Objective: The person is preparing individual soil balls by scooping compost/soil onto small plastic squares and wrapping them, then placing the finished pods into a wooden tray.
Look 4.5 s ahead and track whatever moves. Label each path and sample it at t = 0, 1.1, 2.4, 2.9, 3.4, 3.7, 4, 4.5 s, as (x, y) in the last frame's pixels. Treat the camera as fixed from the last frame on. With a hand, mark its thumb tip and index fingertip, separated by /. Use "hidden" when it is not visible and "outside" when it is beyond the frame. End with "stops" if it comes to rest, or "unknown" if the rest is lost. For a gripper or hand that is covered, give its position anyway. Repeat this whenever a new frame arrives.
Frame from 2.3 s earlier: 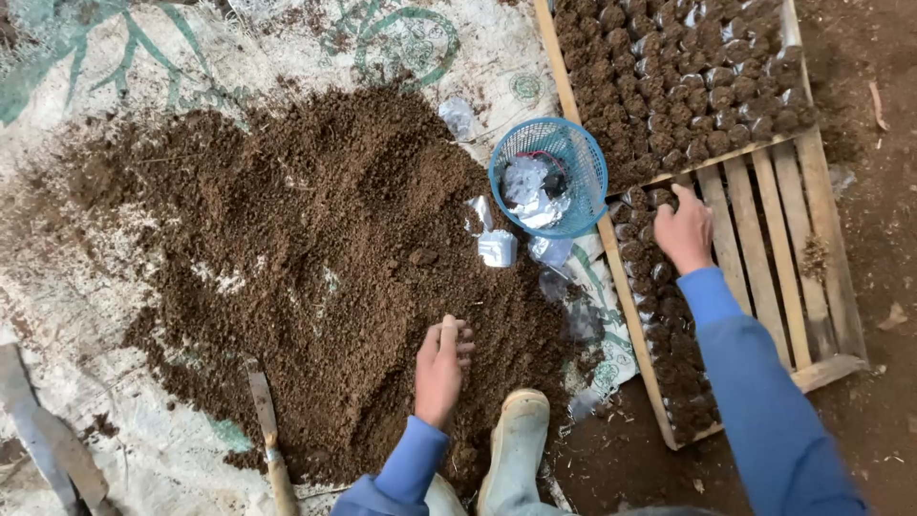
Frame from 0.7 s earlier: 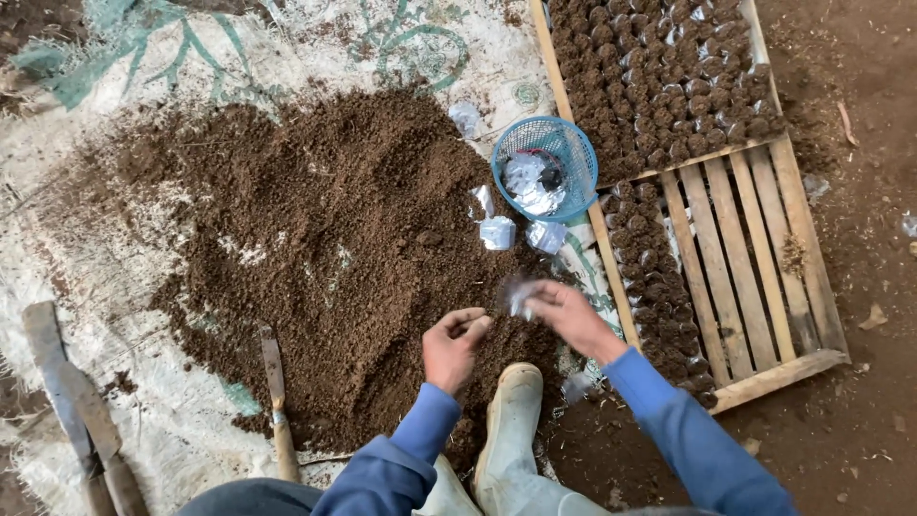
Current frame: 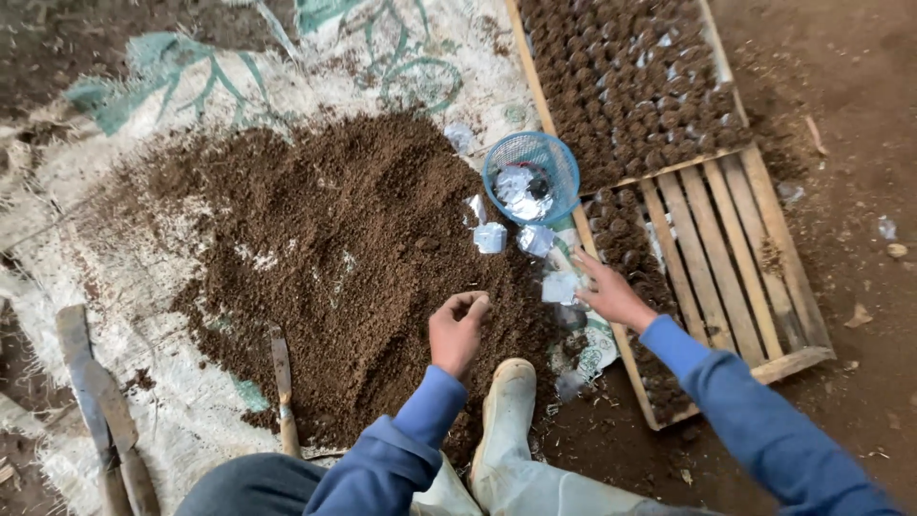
small plastic soil pod wrapper: (560, 288) (602, 354) (541, 318) (522, 297) (533, 318) (521, 308) (504, 290) (472, 279)
left hand: (488, 301)/(486, 299) (523, 282)/(491, 282) (515, 305)/(511, 305) (486, 289)/(473, 281) (516, 310)/(511, 313) (500, 306)/(490, 296) (503, 315)/(511, 302) (467, 280)/(462, 266)
right hand: (575, 290)/(574, 245) (611, 334)/(606, 298) (544, 297)/(537, 289) (528, 298)/(525, 293) (520, 318)/(521, 307) (528, 303)/(533, 294) (522, 289)/(517, 281) (478, 298)/(473, 294)

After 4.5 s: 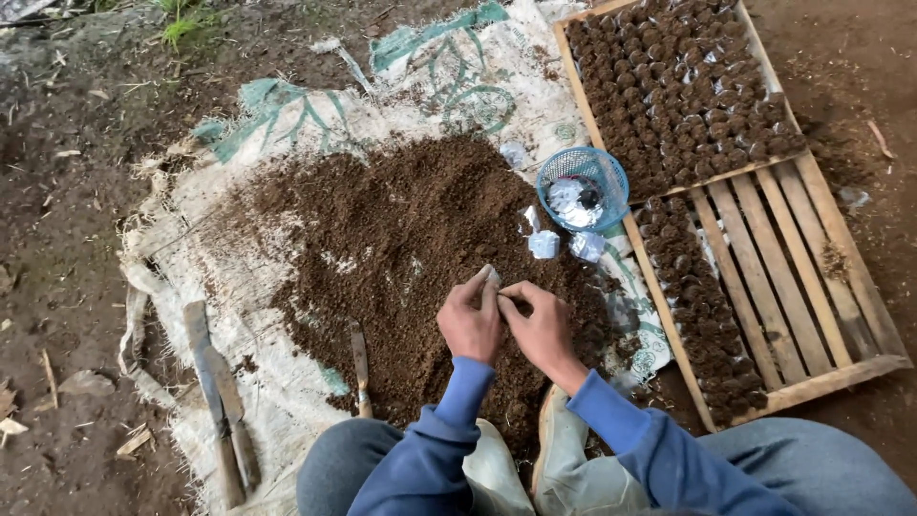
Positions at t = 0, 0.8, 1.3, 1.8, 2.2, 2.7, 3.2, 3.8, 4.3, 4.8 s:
small plastic soil pod wrapper: (491, 278) (480, 263) (482, 258) (502, 278) (502, 295) (500, 296) (503, 296) (507, 299) (506, 294) (509, 291)
left hand: (491, 283)/(488, 272) (479, 270)/(478, 256) (471, 252)/(480, 255) (490, 275)/(490, 278) (496, 293)/(500, 288) (485, 293)/(487, 292) (492, 294)/(495, 294) (493, 302)/(500, 300) (493, 301)/(499, 301) (498, 292)/(511, 294)
right hand: (503, 301)/(499, 298) (522, 359)/(525, 339) (467, 313)/(460, 298) (486, 334)/(497, 294) (504, 328)/(509, 330) (510, 285)/(507, 283) (504, 298)/(510, 288) (511, 296)/(510, 289) (508, 298)/(512, 288) (517, 295)/(521, 287)

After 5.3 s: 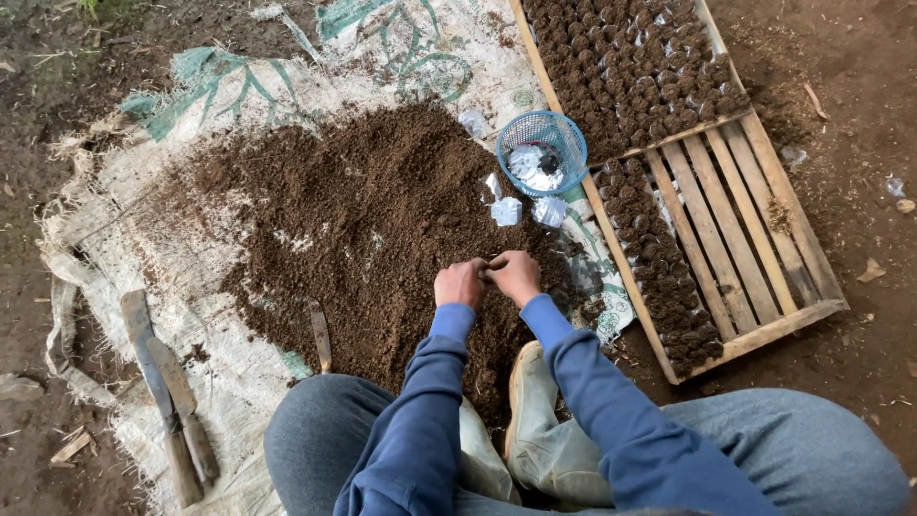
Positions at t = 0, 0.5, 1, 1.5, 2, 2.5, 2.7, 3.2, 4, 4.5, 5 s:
small plastic soil pod wrapper: (484, 269) (488, 268) (485, 269) (480, 274) (474, 277) (479, 274) (479, 272) (480, 270) (464, 267) stops
left hand: (475, 281)/(484, 274) (479, 270)/(482, 273) (478, 278)/(486, 270) (472, 283)/(476, 275) (475, 286)/(478, 277) (467, 286)/(474, 273) (469, 286)/(474, 277) (469, 270)/(460, 263) (448, 257)/(471, 271) (457, 257)/(473, 268) (461, 260)/(473, 267)
right hand: (487, 275)/(490, 267) (497, 266)/(500, 264) (493, 272)/(493, 268) (494, 275)/(503, 270) (478, 341)/(482, 317) (484, 269)/(481, 261) (486, 271)/(481, 258) (495, 270)/(498, 266) (475, 274)/(476, 263) (480, 253)/(472, 237) (474, 244)/(469, 241)

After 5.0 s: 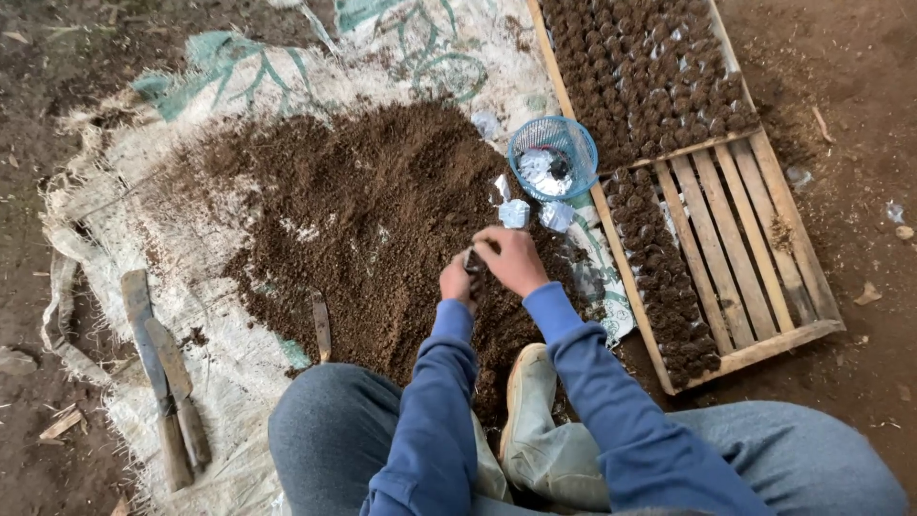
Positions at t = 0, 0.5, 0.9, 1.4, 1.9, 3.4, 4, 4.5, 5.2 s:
left hand: (466, 257)/(478, 265) (446, 252)/(465, 258) (441, 254)/(463, 269) (463, 259)/(476, 273) (455, 257)/(478, 271) (460, 251)/(483, 264) (457, 253)/(467, 272) (467, 256)/(477, 270) (433, 256)/(462, 262)
right hand: (481, 241)/(476, 238) (472, 345)/(471, 327) (482, 264)/(487, 263) (476, 258)/(479, 246) (484, 251)/(475, 242) (484, 258)/(479, 252) (482, 253)/(474, 247) (483, 256)/(483, 250) (483, 350)/(486, 328)

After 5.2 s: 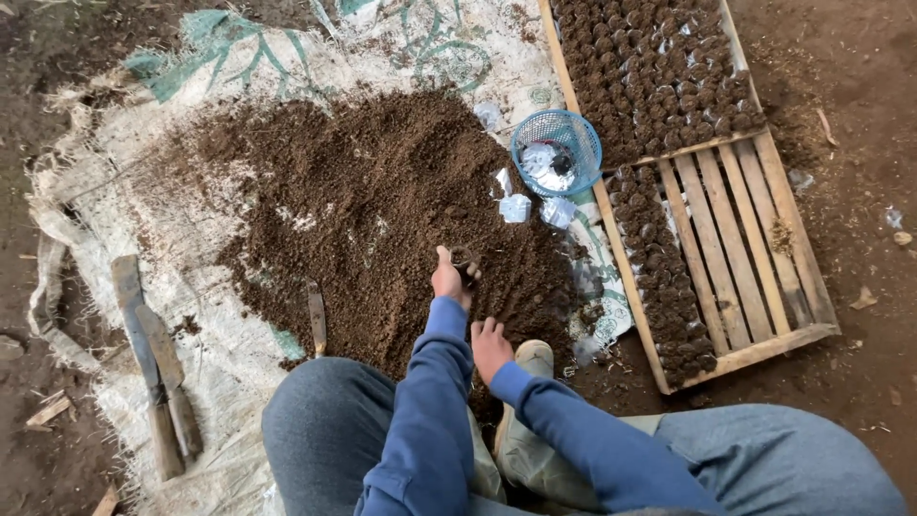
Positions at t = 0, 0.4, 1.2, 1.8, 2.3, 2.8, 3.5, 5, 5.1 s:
left hand: (437, 247)/(466, 255) (441, 249)/(466, 258) (460, 249)/(478, 263) (460, 239)/(481, 250) (433, 240)/(466, 253) (440, 240)/(465, 257) (459, 249)/(480, 261) (429, 252)/(448, 261) (435, 252)/(450, 261)
right hand: (482, 344)/(486, 322) (504, 272)/(503, 271) (496, 244)/(484, 241) (497, 266)/(480, 267) (503, 282)/(507, 268) (495, 343)/(498, 335) (482, 245)/(481, 239) (480, 280)/(474, 250) (474, 298)/(473, 269)

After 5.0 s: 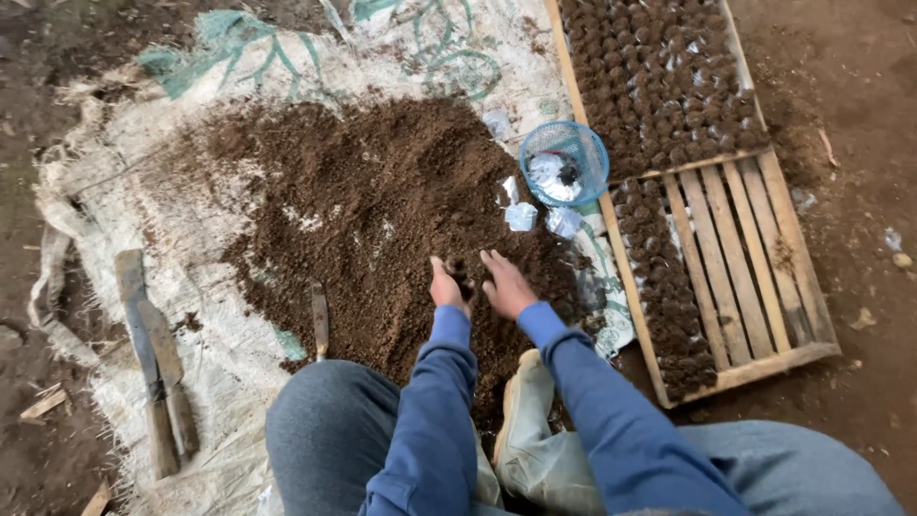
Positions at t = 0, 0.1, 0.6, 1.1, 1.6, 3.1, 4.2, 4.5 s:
small plastic soil pod wrapper: (457, 269) (464, 271) (470, 267) (474, 264) (473, 263) (530, 270) (752, 341) (740, 332)
left hand: (437, 251)/(455, 261) (442, 252)/(457, 262) (450, 250)/(473, 259) (455, 252)/(477, 265) (456, 252)/(476, 262) (474, 261)/(460, 279) (474, 374)/(466, 370) (470, 371)/(463, 369)
right hand: (486, 281)/(481, 251) (480, 299)/(479, 270) (497, 271)/(499, 268) (483, 248)/(481, 239) (493, 251)/(482, 252) (536, 275)/(538, 258) (739, 343)/(754, 332) (725, 333)/(741, 322)

